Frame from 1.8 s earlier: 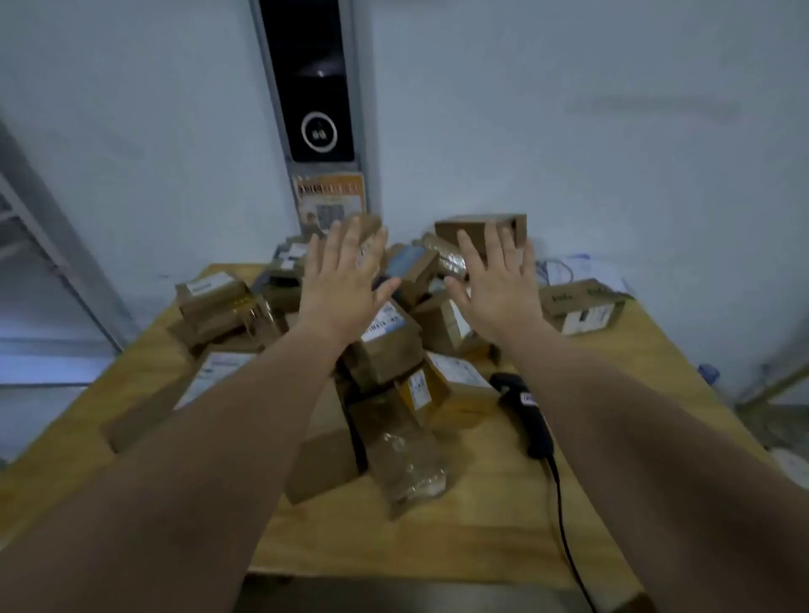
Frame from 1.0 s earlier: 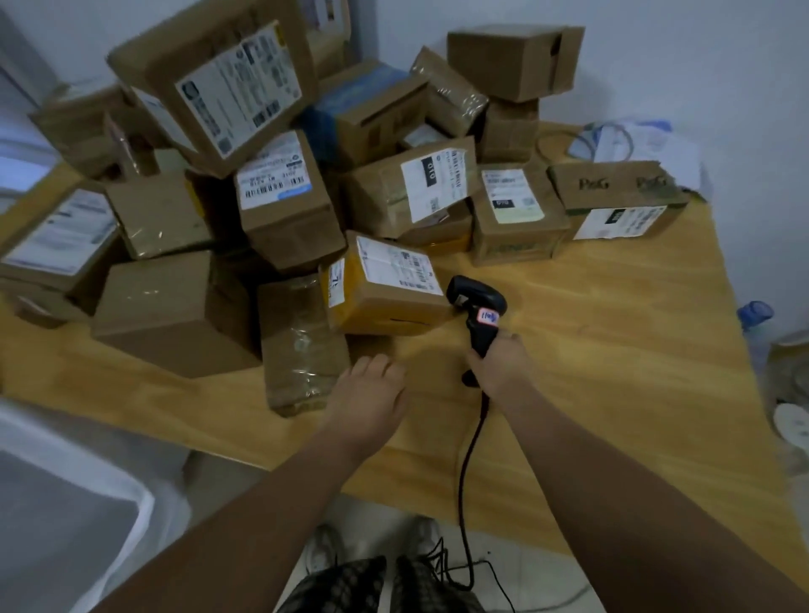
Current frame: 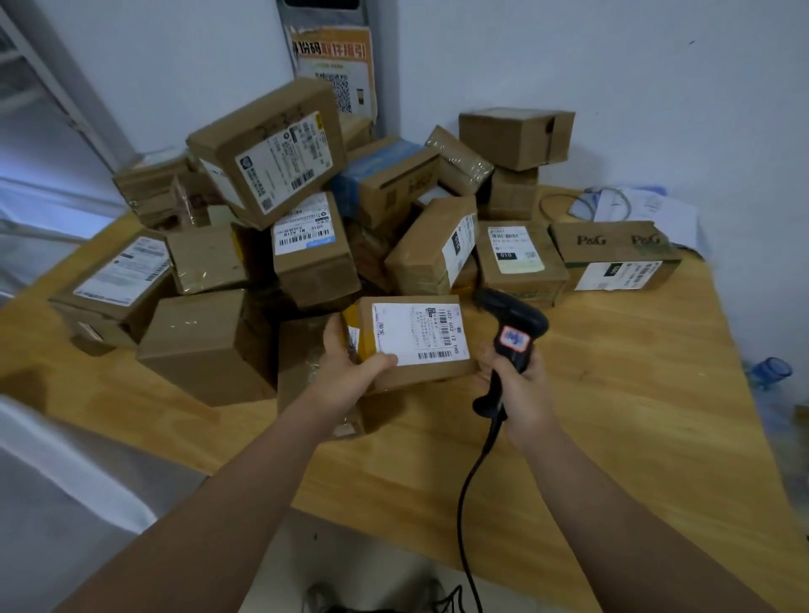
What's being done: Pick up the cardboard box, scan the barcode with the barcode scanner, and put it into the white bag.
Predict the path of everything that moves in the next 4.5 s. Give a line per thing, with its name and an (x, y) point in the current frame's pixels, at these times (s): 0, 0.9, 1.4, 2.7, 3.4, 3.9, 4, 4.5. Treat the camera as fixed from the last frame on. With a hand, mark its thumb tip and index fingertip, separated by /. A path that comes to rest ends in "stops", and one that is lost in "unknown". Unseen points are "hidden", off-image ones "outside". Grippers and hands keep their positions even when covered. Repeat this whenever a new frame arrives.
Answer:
black barcode scanner: (511, 341) (439, 316) (225, 282) (233, 393) outside (0, 498) (62, 487) (115, 511)
cardboard box with yellow sides: (411, 340) (383, 278) (265, 227) (268, 267) (19, 417) outside outside (76, 548)
left hand: (392, 352)/(335, 313) (330, 304)/(320, 271) (237, 265)/(224, 230) (255, 312)/(214, 258) outside/(11, 427) outside outside (82, 564)/(28, 564)
right hand: (483, 351)/(497, 339) (407, 305)/(412, 273) (268, 285)/(284, 299) (295, 351)/(303, 385) (22, 490)/(28, 509) (34, 528)/(23, 524) (75, 524)/(82, 500) (152, 532)/(135, 516)

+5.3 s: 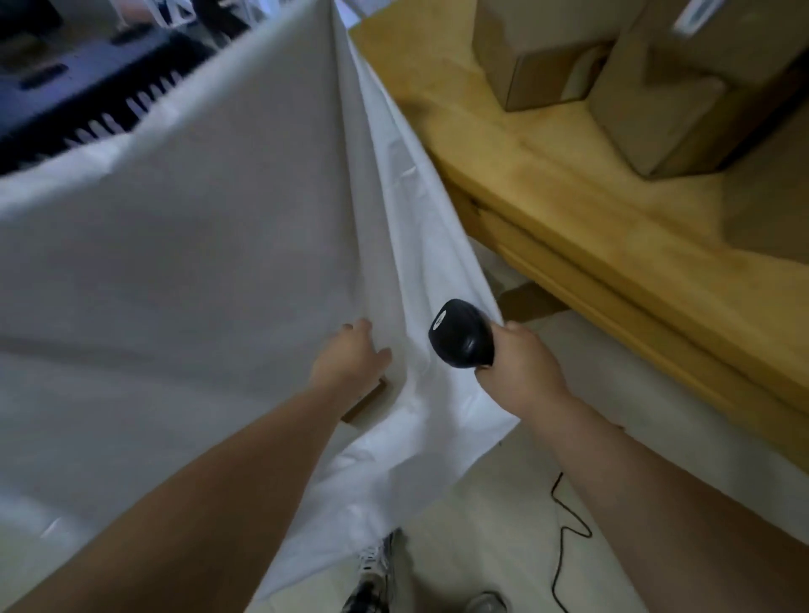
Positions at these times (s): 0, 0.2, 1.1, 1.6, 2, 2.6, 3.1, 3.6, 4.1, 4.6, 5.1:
black barcode scanner: (461, 335) (517, 335) outside outside hidden hidden hidden hidden hidden hidden hidden
brown cardboard box with long white label: (695, 63) (695, 63) (728, 2) outside outside outside outside outside outside outside outside
left hand: (385, 344)/(365, 324) (419, 319)/(394, 284) outside outside unknown
right hand: (482, 360)/(478, 333) (519, 378)/(532, 373) outside outside unknown

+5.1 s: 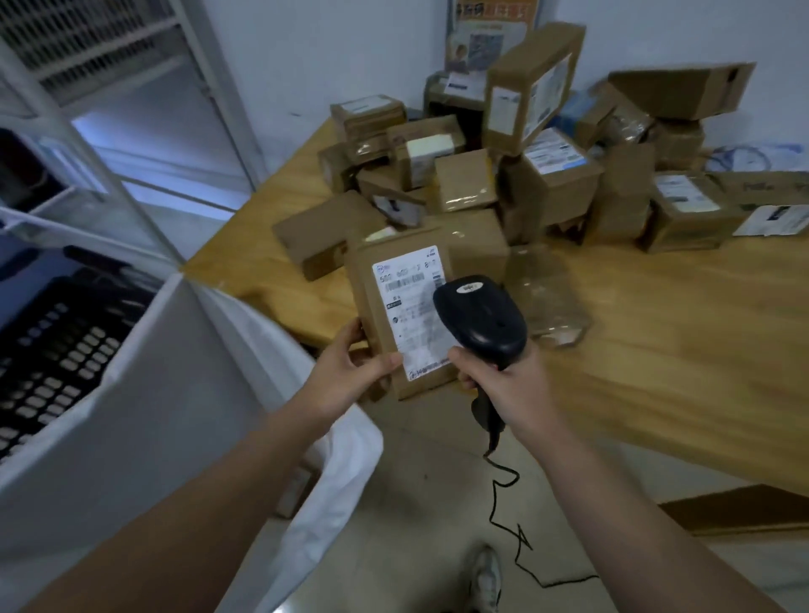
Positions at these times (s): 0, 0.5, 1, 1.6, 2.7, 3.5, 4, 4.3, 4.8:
black barcode scanner: (483, 335) (311, 429) (330, 408) (329, 404) (514, 345) (544, 272) (514, 308) (509, 328) (481, 305)
brown cardboard box with long white label: (407, 310) (246, 465) (272, 461) (293, 486) hidden hidden hidden hidden hidden
large cardboard box with 010 label: (473, 244) (473, 244) (473, 244) (473, 244) (473, 244) (476, 260) (456, 292) (451, 309) (428, 351)
left hand: (404, 354)/(386, 320) (261, 481)/(236, 479) (285, 449)/(267, 481) (292, 418)/(280, 426) (429, 309)/(407, 279) (470, 290)/(441, 222) (440, 339)/(441, 284) (418, 297)/(412, 304) (425, 344)/(464, 292)
right hand: (448, 356)/(454, 346) (317, 447)/(319, 432) (349, 422)/(343, 408) (348, 419)/(345, 405) (490, 358)/(500, 375) (519, 259)/(524, 264) (490, 276)/(494, 289) (475, 316)/(486, 317) (464, 354)/(464, 321)

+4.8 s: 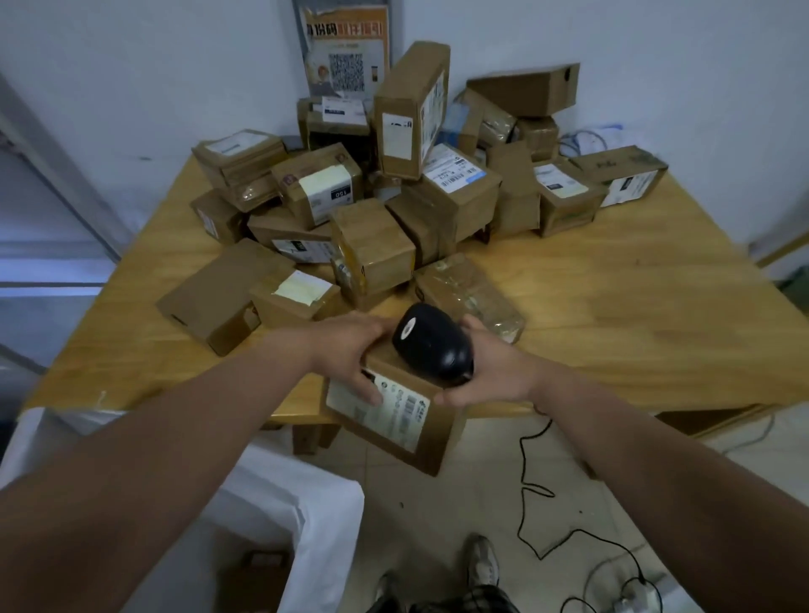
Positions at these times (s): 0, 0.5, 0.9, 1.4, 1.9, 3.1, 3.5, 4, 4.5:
black barcode scanner: (434, 344) (520, 281) (479, 308) (516, 356) (546, 363) (251, 541) (256, 524) (265, 514) (282, 498)
large cardboard box with 010 label: (392, 407) (396, 315) (408, 295) (420, 312) (439, 322) (197, 611) (237, 567) (247, 540) (228, 591)
left hand: (385, 400)/(406, 329) (396, 324)/(365, 308) (401, 318)/(375, 304) (426, 339)/(379, 313) (438, 350)/(400, 322) (218, 612)/outside (241, 555)/(230, 590) (246, 528)/(245, 535) (221, 524)/(213, 519)
right hand: (432, 402)/(420, 365) (480, 276)/(492, 271) (440, 306)/(452, 296) (478, 358)/(502, 388) (517, 379)/(536, 401) (259, 568)/(266, 530) (261, 538)/(266, 515) (268, 529)/(271, 510) (286, 521)/(297, 507)

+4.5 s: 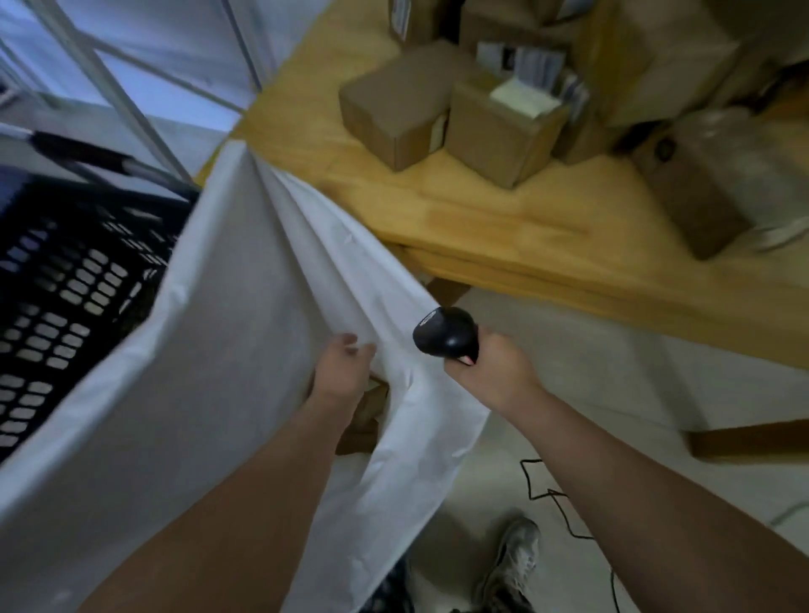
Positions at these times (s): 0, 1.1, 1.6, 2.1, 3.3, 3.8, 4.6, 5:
black barcode scanner: (446, 334) outside outside outside outside outside outside outside
small cardboard box with yellow tape: (657, 57) (664, 34) (658, 15) (762, 27) (749, 39) (697, 70) (702, 67) (714, 63)
left hand: (371, 341)/(358, 337) (691, 9)/(590, 98) (690, 54)/(584, 76) (646, 118)/outside (751, 66)/(644, 46) (691, 101)/(636, 70) (694, 101)/(628, 68) (702, 102)/(629, 78)
right hand: (446, 357)/(459, 348) outside outside/(808, 64) outside outside outside outside outside

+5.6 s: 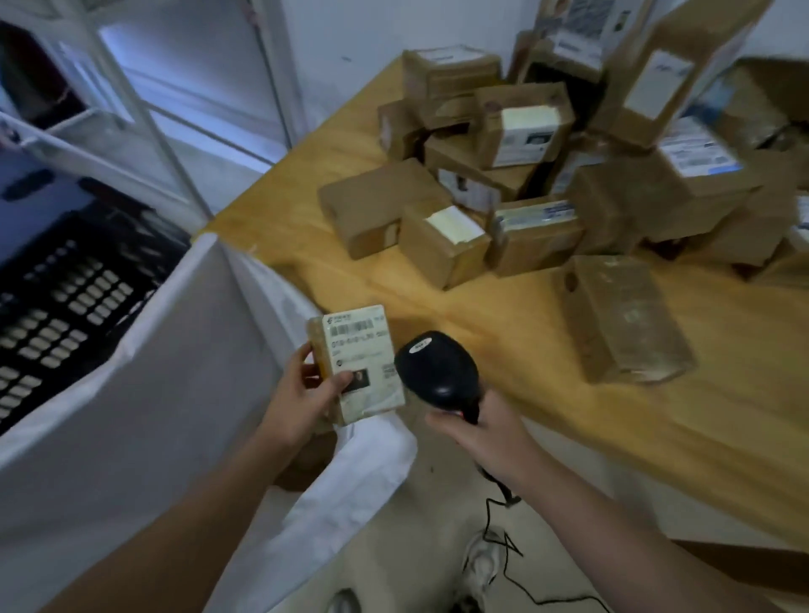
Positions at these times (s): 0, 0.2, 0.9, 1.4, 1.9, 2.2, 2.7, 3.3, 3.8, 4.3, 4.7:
black barcode scanner: (441, 375) (357, 410) (307, 427) (297, 425) (352, 407) (553, 383) (762, 327) (715, 339) (753, 328) (756, 280) (761, 268)
small cardboard box with yellow tape: (356, 364) (270, 417) (270, 459) (271, 472) (256, 510) (256, 510) hidden hidden hidden hidden hidden
clear-taped cardboard box with 070 label: (623, 319) (623, 319) (623, 319) (623, 319) (623, 319) (623, 319) (623, 319) (632, 318) (633, 306) (600, 327) (628, 322)
left hand: (351, 372)/(330, 342) (276, 417)/(250, 408) (290, 464)/(262, 450) (274, 439)/(267, 444) (304, 396)/(299, 384) (435, 344)/(425, 321) (627, 331)/(592, 313) (612, 326)/(572, 321) (558, 364)/(600, 287) (616, 298)/(590, 276) (633, 303)/(583, 263)
right hand: (425, 417)/(427, 404) (353, 440)/(363, 436) (306, 442)/(311, 438) (301, 439)/(306, 435) (345, 433)/(357, 423) (525, 406)/(545, 374) (724, 347)/(741, 350) (682, 340)/(680, 333) (734, 274)/(715, 301) (701, 303)/(701, 301) (701, 263)/(700, 271)

